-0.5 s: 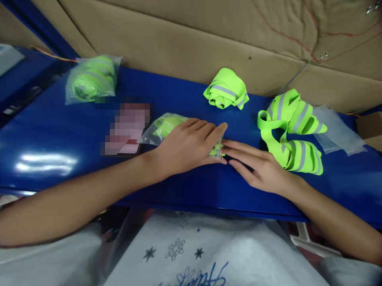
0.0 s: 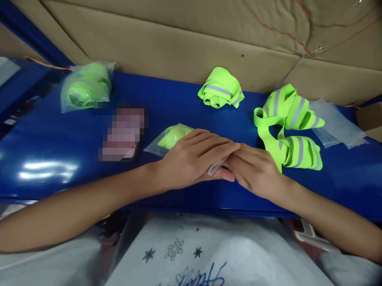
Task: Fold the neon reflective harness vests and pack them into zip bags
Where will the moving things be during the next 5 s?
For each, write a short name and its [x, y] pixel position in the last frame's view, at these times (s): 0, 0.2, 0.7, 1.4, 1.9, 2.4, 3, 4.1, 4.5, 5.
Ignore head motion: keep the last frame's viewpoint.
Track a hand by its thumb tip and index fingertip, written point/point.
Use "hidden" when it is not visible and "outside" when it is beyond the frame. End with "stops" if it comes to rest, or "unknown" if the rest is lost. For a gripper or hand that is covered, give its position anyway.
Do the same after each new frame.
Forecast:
clear zip bag with neon vest: [185, 146] [195, 150] [194, 151] [204, 156] [217, 181] [204, 173] [206, 172] [206, 177] [208, 183] [208, 184]
left hand: [233, 184]/[240, 149] [236, 195]/[254, 146] [229, 200]/[249, 143] [235, 185]/[246, 136] [239, 176]/[250, 166] [231, 145]/[227, 147] [231, 136]/[229, 139] [228, 138]/[230, 144] [231, 145]/[229, 150] [230, 148]/[231, 148]
right hand: [228, 164]/[220, 164] [233, 173]/[225, 167] [228, 171]/[213, 165] [236, 168]/[226, 163] [250, 188]/[244, 178] [242, 153]/[252, 160] [247, 162]/[256, 162] [240, 164]/[248, 162] [235, 157]/[240, 162] [234, 159]/[241, 165]

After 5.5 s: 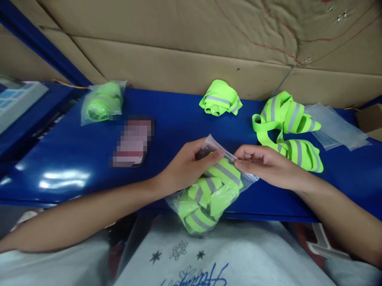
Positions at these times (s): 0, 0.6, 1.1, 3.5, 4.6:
clear zip bag with neon vest: [209, 189] [209, 192] [209, 194] [107, 93] [125, 95]
left hand: [229, 152]/[223, 159] [229, 155]/[224, 162] [230, 157]/[226, 165] [138, 92]/[127, 82] [225, 184]/[225, 164]
right hand: [232, 166]/[236, 168] [226, 164]/[232, 166] [226, 165]/[231, 168] [260, 147]/[258, 135] [237, 164]/[235, 164]

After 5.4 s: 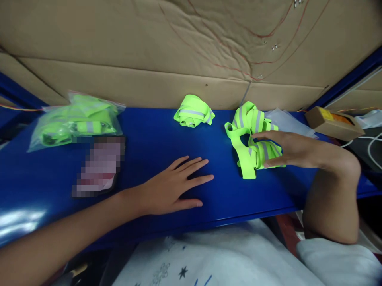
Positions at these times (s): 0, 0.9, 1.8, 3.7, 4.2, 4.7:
neon harness vest with black buckle: [258, 154] [217, 164] [207, 162] hidden [204, 156] [212, 155]
left hand: [200, 205]/[214, 179] [192, 165]/[194, 161] [194, 179]/[203, 163] unknown
right hand: [261, 163]/[252, 137] [231, 155]/[218, 138] [215, 182]/[201, 157] unknown

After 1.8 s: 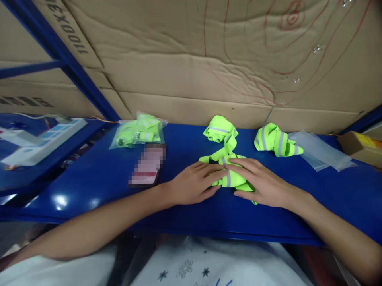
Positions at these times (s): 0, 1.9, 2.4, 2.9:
neon harness vest with black buckle: [230, 173] hidden [228, 167] [236, 168]

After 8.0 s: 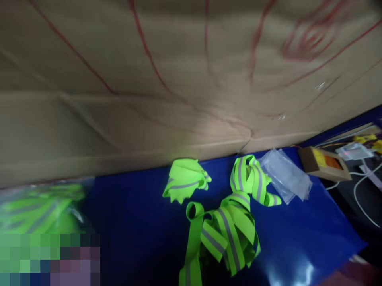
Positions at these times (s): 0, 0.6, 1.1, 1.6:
neon harness vest with black buckle: [226, 237] [226, 237] [226, 237] [215, 236]

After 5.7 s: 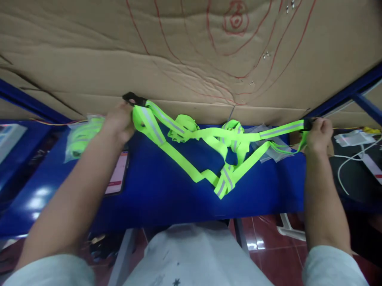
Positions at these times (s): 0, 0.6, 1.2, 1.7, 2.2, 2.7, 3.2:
neon harness vest with black buckle: [222, 153] [219, 149] [205, 153] [214, 155] [218, 160] [217, 158] [217, 161]
left hand: [142, 100]/[140, 102] [123, 114]/[118, 115] [104, 107]/[106, 107] unknown
right hand: [322, 116]/[311, 117] [224, 183]/[225, 173] [207, 187]/[215, 184] [253, 187]/[247, 185] [245, 186]/[241, 183] [229, 192]/[221, 185] [225, 198]/[224, 190]

